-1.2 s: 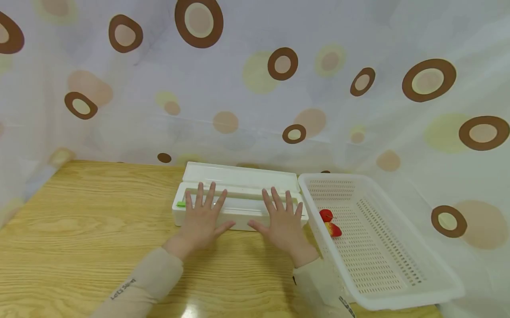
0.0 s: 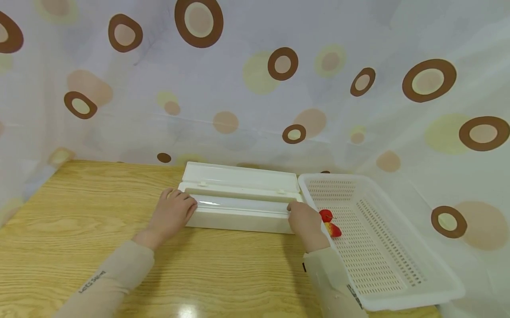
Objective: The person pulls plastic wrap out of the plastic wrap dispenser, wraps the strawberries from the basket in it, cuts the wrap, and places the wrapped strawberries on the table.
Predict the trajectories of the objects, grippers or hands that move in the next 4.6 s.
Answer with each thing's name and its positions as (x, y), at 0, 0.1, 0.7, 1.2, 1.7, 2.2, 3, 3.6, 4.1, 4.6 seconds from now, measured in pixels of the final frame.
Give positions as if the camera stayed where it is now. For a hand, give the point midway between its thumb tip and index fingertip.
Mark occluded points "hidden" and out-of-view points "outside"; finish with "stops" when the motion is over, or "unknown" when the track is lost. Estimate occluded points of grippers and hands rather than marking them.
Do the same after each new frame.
clear plastic wrap sheet: (241, 205) (241, 205) (241, 204) (240, 201) (241, 200) (240, 197) (242, 193) (243, 189) (243, 185) (245, 185)
left hand: (204, 205) (203, 204) (202, 198) (203, 193) (204, 188) (204, 184) (204, 176) (203, 168) (203, 159) (203, 156)
right hand: (294, 208) (294, 209) (294, 204) (293, 201) (294, 199) (293, 198) (297, 191) (299, 182) (303, 175) (308, 170)

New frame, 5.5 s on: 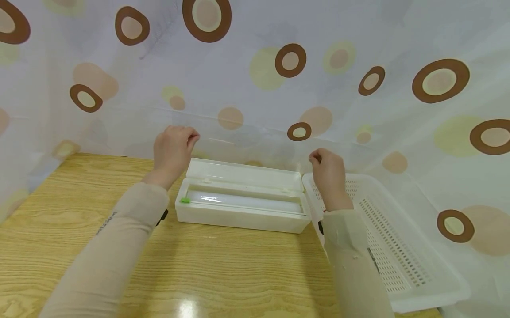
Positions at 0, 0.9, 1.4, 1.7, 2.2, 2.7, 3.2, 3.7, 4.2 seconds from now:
clear plastic wrap sheet: (249, 174) (251, 172) (252, 177) (252, 195) (249, 221) (243, 250) (240, 251) stops
left hand: (207, 139) (204, 129) (199, 145) (193, 180) (181, 232) (182, 279) (183, 290) stops
right hand: (314, 158) (322, 151) (330, 165) (334, 196) (332, 244) (320, 287) (310, 293) (310, 298) (301, 298)

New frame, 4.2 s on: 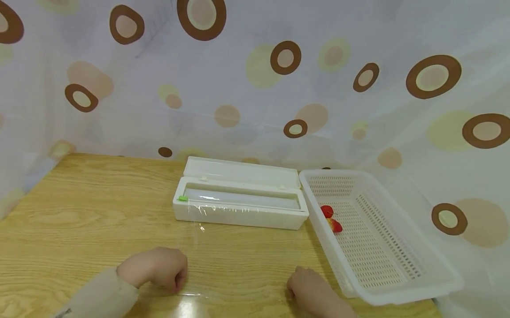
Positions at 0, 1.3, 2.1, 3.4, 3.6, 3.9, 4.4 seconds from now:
red and yellow strawberry: (335, 225) (335, 225) (336, 226) (342, 212) (346, 196) (326, 179) (251, 220)
right hand: (298, 292) (324, 274) (337, 221) (341, 209) (342, 194) (324, 181) (257, 222)

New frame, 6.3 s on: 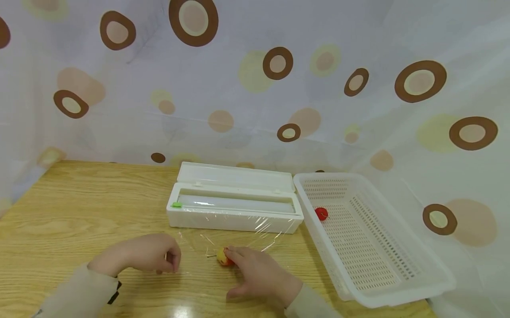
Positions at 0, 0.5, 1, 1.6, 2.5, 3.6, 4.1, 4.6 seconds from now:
clear plastic wrap sheet: (233, 242) (234, 239) (233, 234) (230, 233) (234, 230) (237, 234) stops
left hand: (184, 267) (188, 247) (186, 236) (219, 258) (230, 250) stops
right hand: (233, 266) (235, 255) (236, 249) (237, 246) (239, 244) (266, 237) (253, 255) (257, 252)

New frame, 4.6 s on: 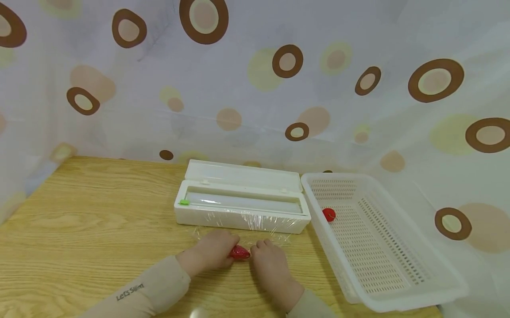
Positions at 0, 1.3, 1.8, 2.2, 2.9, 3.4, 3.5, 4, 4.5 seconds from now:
red and yellow strawberry: (239, 253) (238, 251) (239, 249) (240, 245) (241, 243) (242, 241) (242, 240) (240, 237) (240, 236)
left hand: (239, 252) (237, 246) (237, 239) (238, 236) (237, 236) (240, 237) (239, 236) (235, 232) (232, 233)
right hand: (263, 251) (253, 249) (252, 248) (253, 241) (253, 237) (255, 234) (255, 233) (268, 238) (277, 233)

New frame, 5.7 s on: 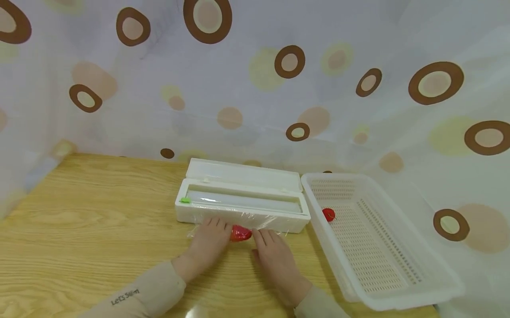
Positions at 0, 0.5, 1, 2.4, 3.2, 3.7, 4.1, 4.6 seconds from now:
left hand: (232, 229) (235, 226) (233, 229) (202, 213) (198, 221) (197, 212) stops
right hand: (260, 236) (267, 235) (258, 230) (251, 229) (251, 230) (250, 230) (248, 224) (249, 219)

